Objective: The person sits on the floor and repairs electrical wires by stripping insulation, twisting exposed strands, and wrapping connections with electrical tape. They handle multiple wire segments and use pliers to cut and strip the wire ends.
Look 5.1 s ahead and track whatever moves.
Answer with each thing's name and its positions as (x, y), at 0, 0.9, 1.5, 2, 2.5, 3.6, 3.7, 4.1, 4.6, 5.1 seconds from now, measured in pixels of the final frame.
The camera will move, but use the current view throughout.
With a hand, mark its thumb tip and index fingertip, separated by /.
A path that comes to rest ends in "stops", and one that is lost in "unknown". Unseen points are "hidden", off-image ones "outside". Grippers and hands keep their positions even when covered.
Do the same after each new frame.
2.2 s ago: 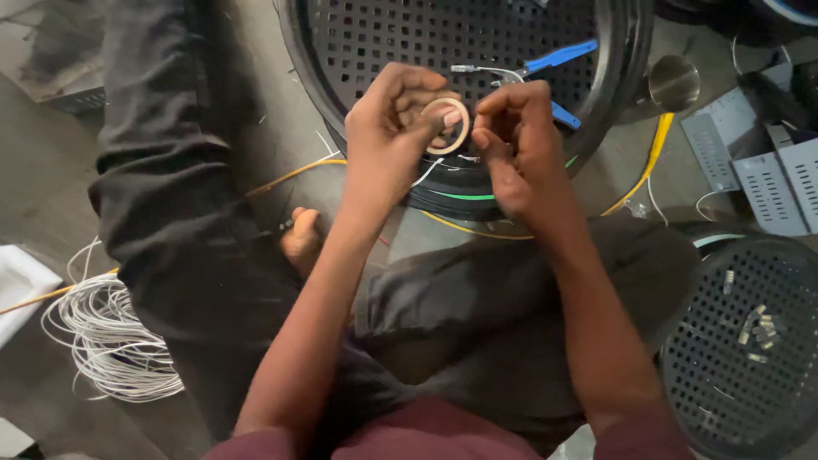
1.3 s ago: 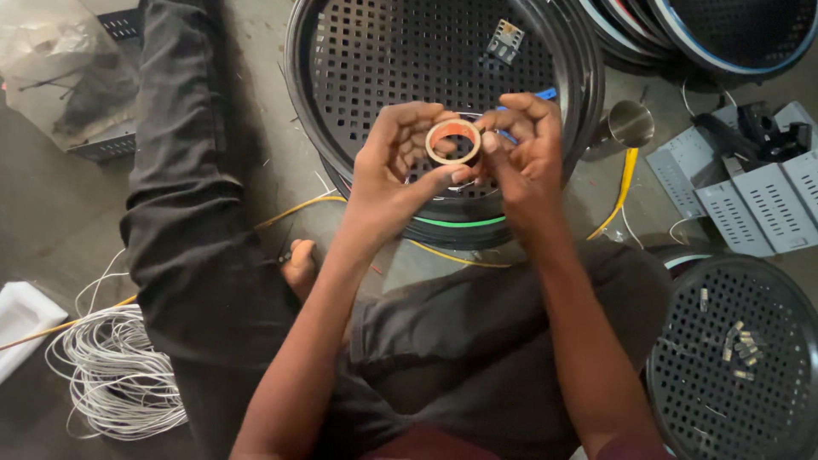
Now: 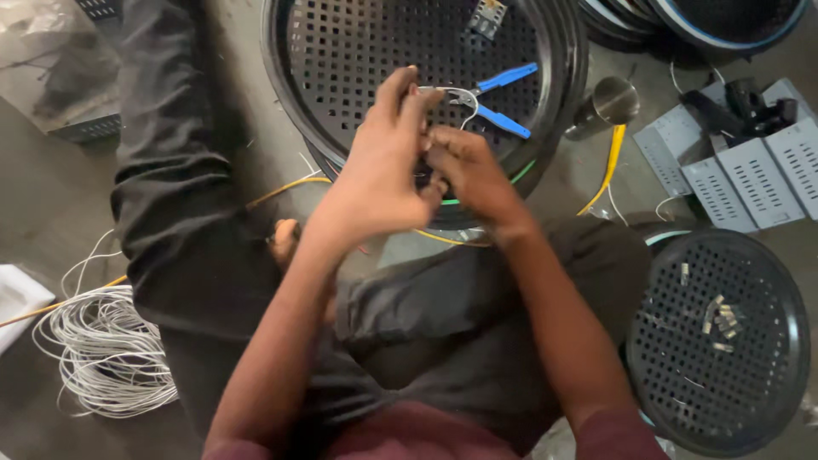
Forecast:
black electrical tape roll with orange core: (422, 138) (397, 112) (383, 97) stops
white wire lead with metal connector: (468, 120) (472, 155) (453, 143) (445, 134) (459, 139) (437, 142) (436, 143) (444, 129) (438, 151) (427, 148)
left hand: (435, 177)/(435, 87) (412, 55)/(405, 53) (429, 149)/(414, 131) (433, 141)/(425, 128) (447, 150)/(431, 150) (421, 144)/(405, 94) (429, 146)/(406, 92) (427, 149)/(429, 128) (423, 159)/(421, 156) (425, 145)/(426, 150)
right hand: (425, 147)/(418, 159) (528, 116)/(498, 139) (455, 105)/(469, 86) (453, 108)/(466, 101) (464, 102)/(480, 79) (444, 136)/(451, 90) (441, 135)/(450, 89) (439, 127)/(454, 85) (451, 153)/(422, 120) (443, 146)/(425, 131)

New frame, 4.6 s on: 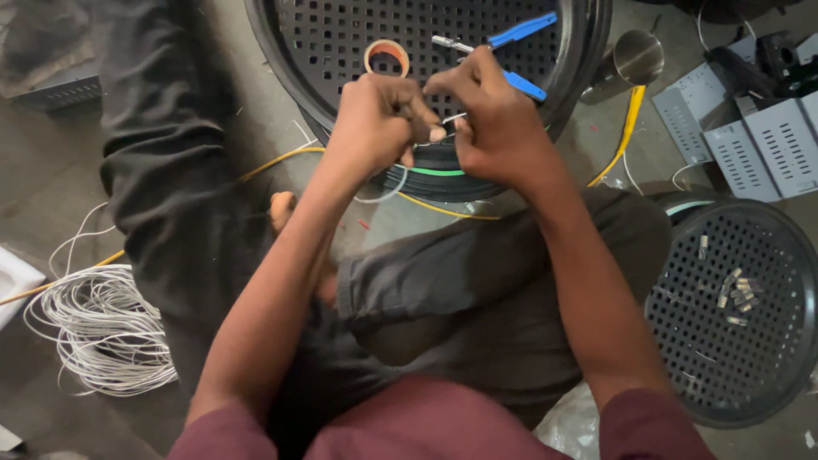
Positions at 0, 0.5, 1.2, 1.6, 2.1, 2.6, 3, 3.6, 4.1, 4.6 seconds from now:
white wire lead with metal connector: (450, 120) (437, 117) (445, 112) (453, 103) (454, 101) (458, 95) (459, 102) (457, 105) (452, 105) (455, 111)
left hand: (433, 129)/(431, 126) (434, 114)/(436, 120) (444, 111)/(439, 116) (441, 107)/(441, 100) (449, 107)/(438, 73) (434, 114)/(448, 90) (428, 109)/(445, 100) (440, 108)/(443, 119) (433, 110)/(435, 112) (428, 119)/(440, 122)
right hand: (464, 122)/(434, 85) (456, 115)/(437, 97) (455, 92)/(460, 95) (458, 85)/(460, 95) (462, 82)/(467, 85) (467, 89)/(478, 45) (469, 103)/(468, 49) (470, 111)/(457, 47) (465, 108)/(459, 82) (475, 113)/(456, 83)

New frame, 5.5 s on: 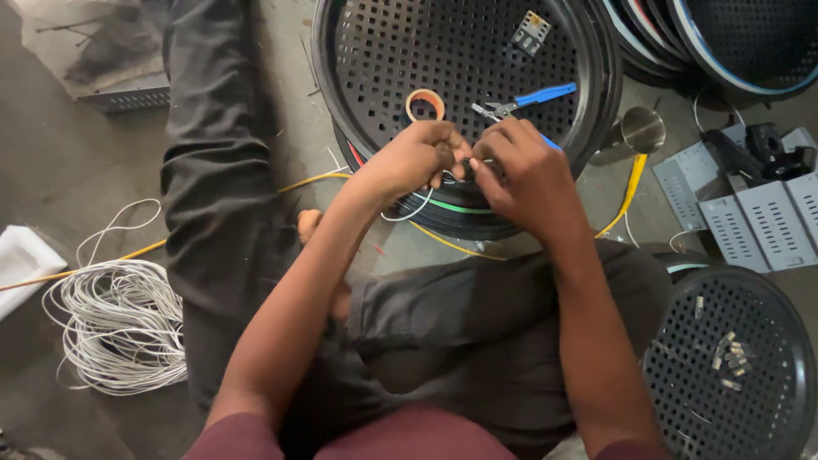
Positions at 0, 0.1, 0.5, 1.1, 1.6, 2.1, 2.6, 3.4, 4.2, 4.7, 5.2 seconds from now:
white wire lead with metal connector: (468, 161) (468, 161) (467, 156) (464, 160) (472, 159) (469, 160) (472, 162) (477, 160) (481, 169) (488, 175) (488, 141)
left hand: (455, 158)/(467, 157) (461, 161)/(464, 160) (456, 157)/(457, 153) (450, 161)/(454, 157) (460, 163)/(458, 149) (446, 168)/(457, 156) (456, 175)/(456, 163) (450, 172)/(460, 159) (435, 162)/(435, 129) (461, 191)/(469, 165) (458, 172)/(475, 144)
right hand: (474, 165)/(483, 155) (475, 161)/(484, 154) (474, 147)/(483, 147) (470, 157)/(476, 156) (476, 157)/(477, 158) (476, 157)/(482, 120) (472, 164)/(477, 121) (478, 163)/(477, 126) (507, 136)/(511, 104) (509, 163)/(508, 148) (513, 114)/(531, 88)

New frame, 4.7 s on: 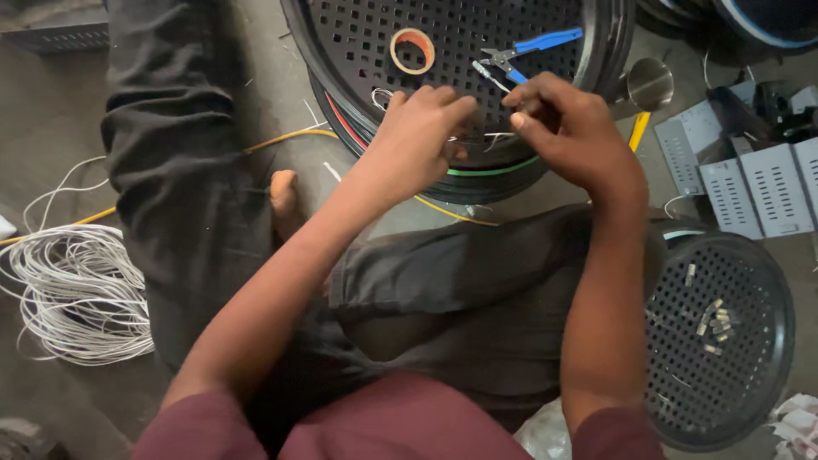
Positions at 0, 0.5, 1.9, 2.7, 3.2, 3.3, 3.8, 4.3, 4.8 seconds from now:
white wire lead with metal connector: (491, 134) (493, 94) (475, 76) (463, 86) (483, 111) (477, 121) (478, 90) stops
small coil of solder wire: (382, 98) (382, 98) (382, 98) (382, 98) (382, 98) (382, 98) (386, 103) (389, 105) (201, 8)
left hand: (461, 152)/(471, 122) (458, 130)/(479, 97) (449, 87)/(459, 76) (449, 114)/(430, 100) (446, 128)/(448, 121) (437, 134)/(447, 126) (406, 82)/(408, 70) (355, 90)/(362, 65) (196, 24)/(198, 23)
right hand: (514, 121)/(514, 103) (523, 62)/(545, 30) (548, 61)/(553, 49) (536, 59)/(544, 32) (547, 51)/(554, 44) (548, 63)/(556, 49) (557, 47)/(569, 39) stops

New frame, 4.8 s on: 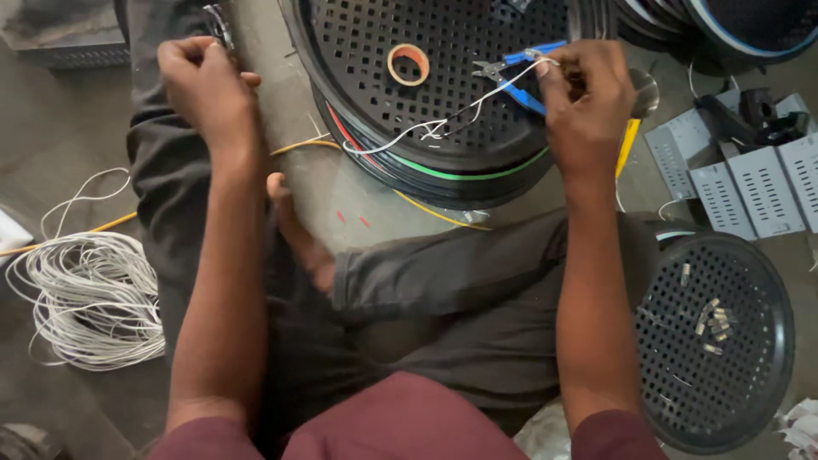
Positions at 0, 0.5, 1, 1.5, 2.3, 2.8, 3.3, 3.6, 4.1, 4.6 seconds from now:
black electrical tape roll with orange core: (408, 64) (408, 64) (408, 64) (408, 64) (452, 73) (465, 150) (492, 315) outside (359, 198) (371, 182)
white wire lead with metal connector: (474, 103) (475, 102) (497, 108) (454, 91) (429, 116) (417, 94) (415, 98) (405, 110) (405, 89) (399, 83)
small coil of solder wire: (220, 28) (338, 20) (338, 20) (338, 20) (338, 20) (338, 20) (338, 20) (338, 20) hidden hidden
left hand: (214, 42)/(216, 42) (375, 42)/(348, 26) (440, 158)/(469, 111) (437, 103)/(437, 29) (372, 171)/(383, 164) (352, 166)/(358, 154) (353, 173)/(359, 162) (340, 177)/(339, 150) (341, 180)/(352, 164) (362, 176)/(360, 164)
right hand: (544, 66)/(555, 64) (541, 63)/(545, 54) (592, 49)/(612, 18) (468, 100)/(470, 87) (460, 96)/(456, 82) outside outside outside (365, 219)/(372, 219) (371, 201)/(380, 200)

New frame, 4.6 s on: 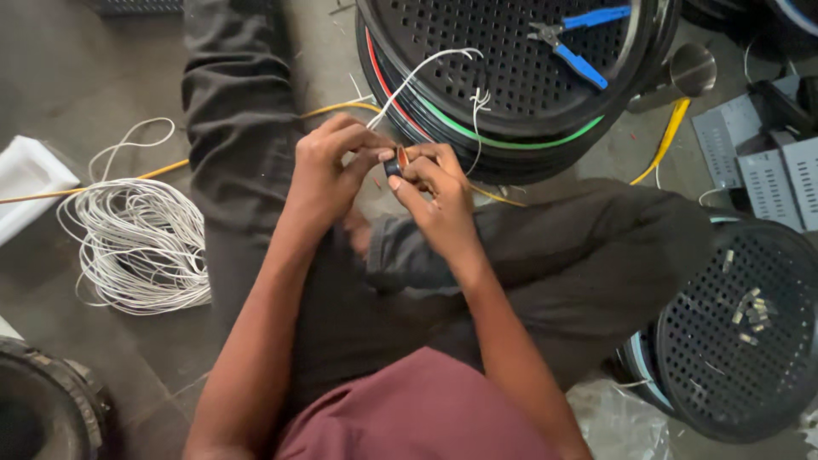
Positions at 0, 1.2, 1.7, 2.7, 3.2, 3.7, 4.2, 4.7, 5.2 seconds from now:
black electrical tape roll with orange core: (395, 162) (403, 143) (398, 148) (387, 138) (390, 139) (394, 135) (398, 131) (390, 125) (374, 152)
white wire lead with metal connector: (432, 57) (425, 62) (441, 72) (469, 127) (467, 128) (466, 126) (466, 123) (460, 112) (407, 80)
left hand: (388, 154)/(386, 142) (364, 142)/(368, 125) (389, 152)/(378, 134) unknown
right hand: (394, 182)/(404, 182) (405, 154)/(402, 147) (403, 158)/(395, 140) (391, 145)/(388, 136) (392, 135)/(399, 146) (444, 128)/(423, 121) (392, 131)/(396, 122) (397, 132)/(403, 128) (378, 148)/(388, 152)

